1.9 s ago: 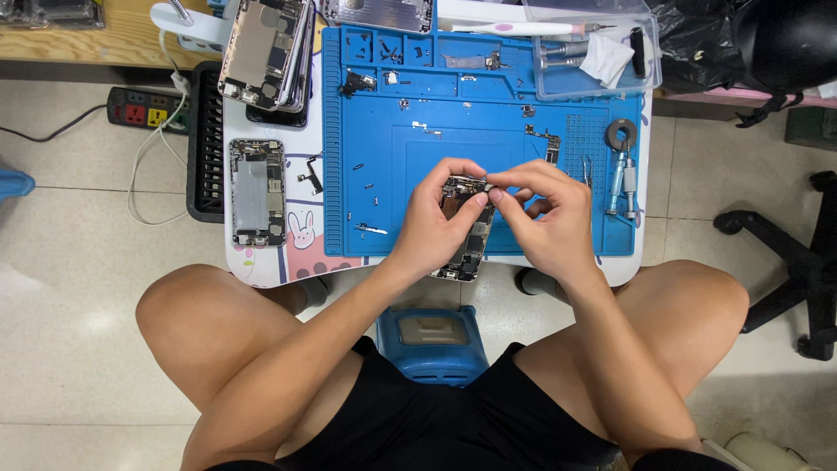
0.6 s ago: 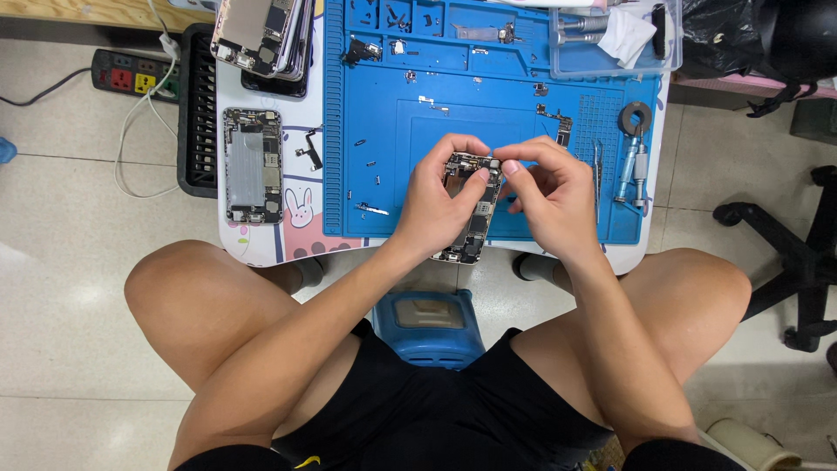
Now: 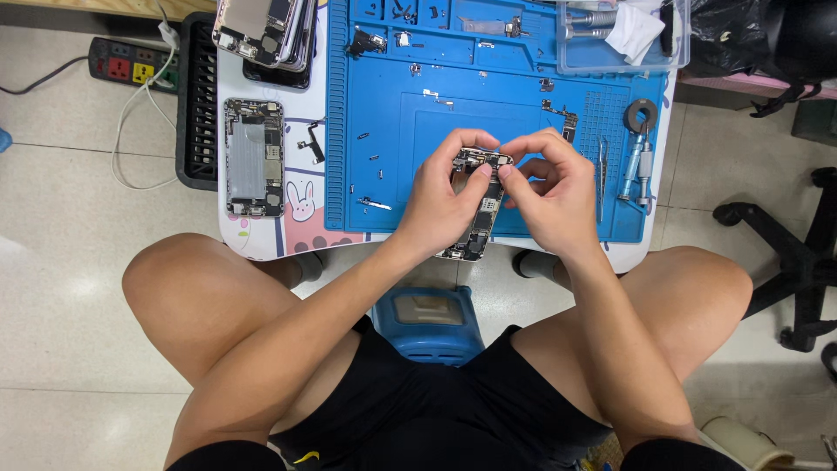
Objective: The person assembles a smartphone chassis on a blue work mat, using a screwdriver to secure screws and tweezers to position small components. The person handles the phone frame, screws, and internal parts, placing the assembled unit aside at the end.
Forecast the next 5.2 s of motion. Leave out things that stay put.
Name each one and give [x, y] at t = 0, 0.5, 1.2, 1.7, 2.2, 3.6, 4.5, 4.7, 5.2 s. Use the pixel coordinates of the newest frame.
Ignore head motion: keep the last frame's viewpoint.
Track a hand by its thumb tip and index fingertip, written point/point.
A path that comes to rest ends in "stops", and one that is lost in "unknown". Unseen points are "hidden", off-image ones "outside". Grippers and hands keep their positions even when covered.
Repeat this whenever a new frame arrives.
open smartphone chassis: [473, 204] [472, 203] [477, 203] [479, 205] [469, 203] [466, 206] [485, 205] stops
left hand: [483, 167]/[497, 142] [483, 161]/[492, 143] [486, 163]/[497, 145] [485, 174]/[503, 141] [479, 159]/[492, 134] [476, 163]/[487, 140] [502, 154]/[503, 141] stops
right hand: [505, 166]/[501, 149] [501, 172]/[500, 148] [503, 167]/[509, 157] [503, 169]/[511, 162] [497, 160]/[495, 145] [514, 140]/[508, 141] [505, 167]/[498, 171] stops

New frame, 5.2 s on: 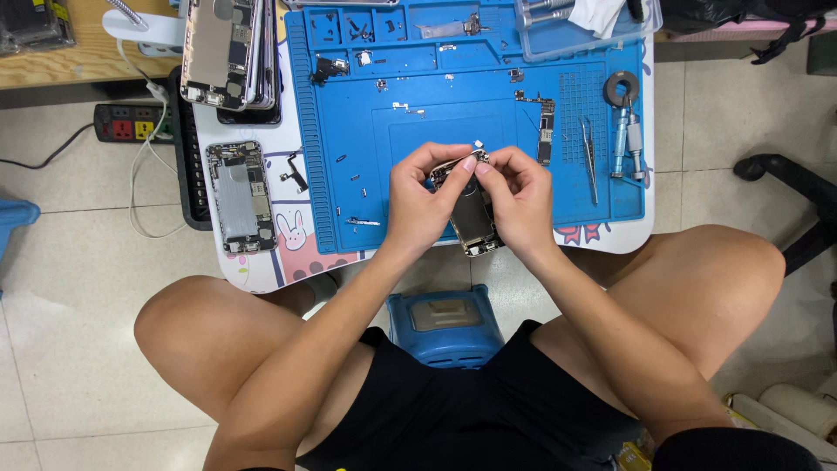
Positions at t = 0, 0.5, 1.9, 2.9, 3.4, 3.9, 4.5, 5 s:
open smartphone chassis: [469, 205] [478, 206] [473, 205] [472, 205] [462, 205] [439, 193] [415, 169] [417, 174]
left hand: [472, 161]/[470, 145] [478, 167]/[480, 150] [470, 165]/[473, 142] [473, 161]/[474, 144] [466, 159]/[466, 145] [447, 138]/[449, 120] [414, 126]/[406, 98] [417, 127]/[421, 107]
right hand: [480, 165]/[478, 173] [487, 166]/[485, 177] [489, 160]/[488, 175] [482, 163]/[483, 179] [474, 161]/[477, 177] [462, 177]/[448, 172] [499, 124]/[487, 133] [477, 150]/[476, 148]

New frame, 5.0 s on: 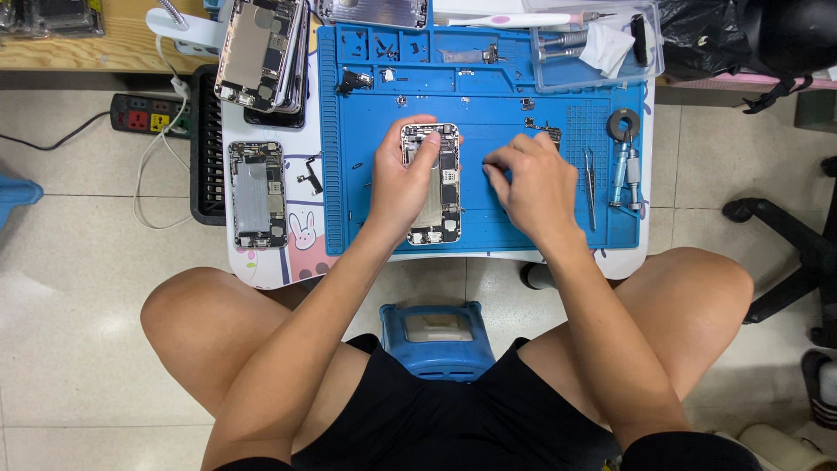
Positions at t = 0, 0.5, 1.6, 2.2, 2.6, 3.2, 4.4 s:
open smartphone chassis: [432, 183] [441, 195] [449, 209] [452, 209] [455, 212] [459, 212] [457, 223]
left hand: [436, 140]/[441, 121] [451, 152]/[450, 133] [460, 172]/[465, 154] [466, 171]/[469, 148] [472, 168]/[473, 150] [475, 170]/[474, 151] [506, 207]/[475, 133]
right hand: [489, 166]/[487, 165] [489, 166]/[484, 166] [479, 164]/[473, 166] [481, 162]/[479, 158] [489, 167]/[483, 162] [492, 166]/[488, 165] [511, 183]/[498, 199]

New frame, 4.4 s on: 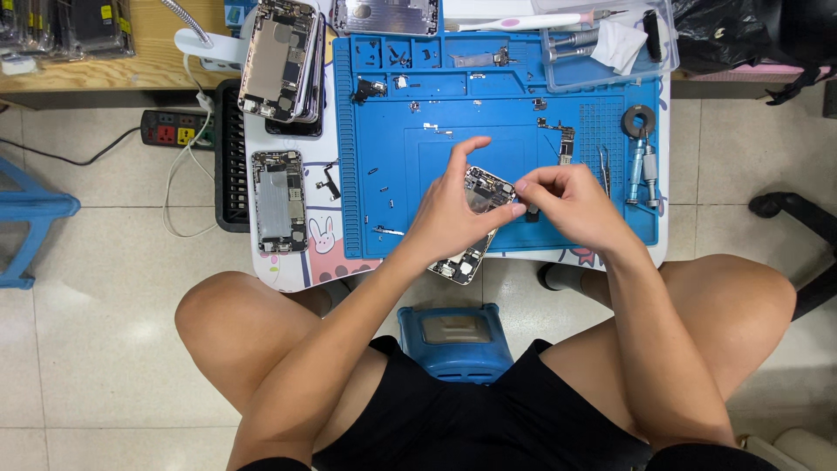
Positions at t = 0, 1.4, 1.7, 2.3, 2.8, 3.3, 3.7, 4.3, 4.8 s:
open smartphone chassis: [472, 225] [465, 166] [463, 169] stops
blue precision screwdriver: [637, 169] [649, 170] [665, 151] [564, 138] [525, 126] [555, 136] [542, 163] [549, 163] [581, 167]
left hand: [521, 208]/[488, 137] [495, 197]/[504, 152] [491, 194]/[499, 159] [483, 194]/[486, 177] [483, 193]/[485, 175] [479, 152]/[480, 125] [497, 171]/[507, 151] [502, 177]/[506, 158] [505, 175]/[509, 166]
right hand: [525, 185]/[513, 201] [646, 182]/[653, 169] [656, 148]/[659, 143] [549, 132]/[550, 130] [517, 122]/[516, 116] [566, 123]/[549, 130] [560, 147]/[542, 155] [558, 152]/[543, 159] [576, 155]/[568, 159]

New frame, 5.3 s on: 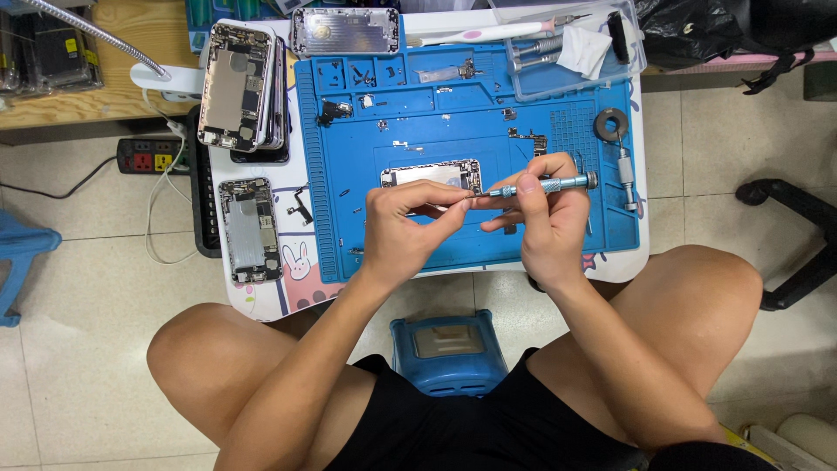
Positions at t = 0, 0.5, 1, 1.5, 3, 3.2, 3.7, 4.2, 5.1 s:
blue precision screwdriver: [539, 186] [539, 185] [559, 179] [537, 175] [513, 181] stops
left hand: [468, 203]/[472, 190] [464, 201]/[472, 188] [476, 206]/[476, 187] [455, 211]/[466, 201] [460, 227]/[476, 204] stops
right hand: [524, 176]/[524, 181] [525, 177]/[524, 180] [561, 164]/[550, 171] [527, 162]/[514, 176] [494, 174]/[496, 188] stops

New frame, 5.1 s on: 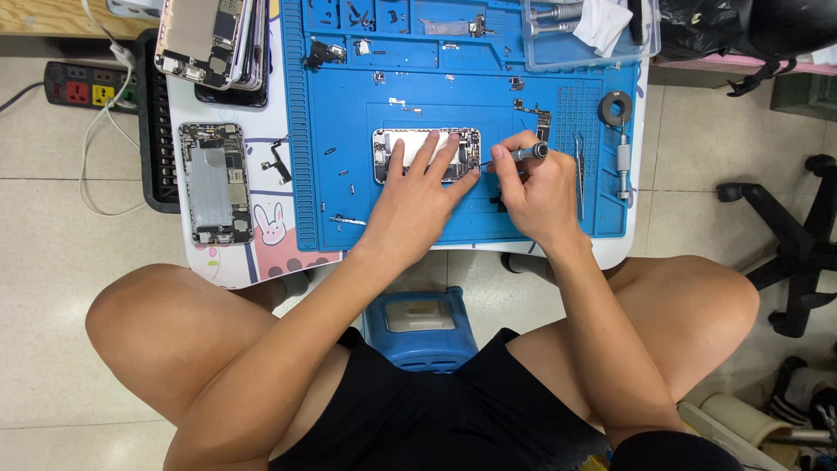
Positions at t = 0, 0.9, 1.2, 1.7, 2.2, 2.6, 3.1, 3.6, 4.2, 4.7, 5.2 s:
blue precision screwdriver: [518, 154] [516, 150] [503, 156] [487, 162] [490, 163] hidden hidden hidden hidden hidden hidden
right hand: [498, 144]/[497, 161] [488, 149]/[506, 109] [502, 134]/[501, 140] [488, 145]/[481, 136] [497, 143]/[497, 141] [499, 146]/[495, 141] [498, 142]/[501, 146] [498, 146]/[497, 153] [488, 148]/[490, 152] [495, 161]/[493, 144] [499, 151]/[494, 141]

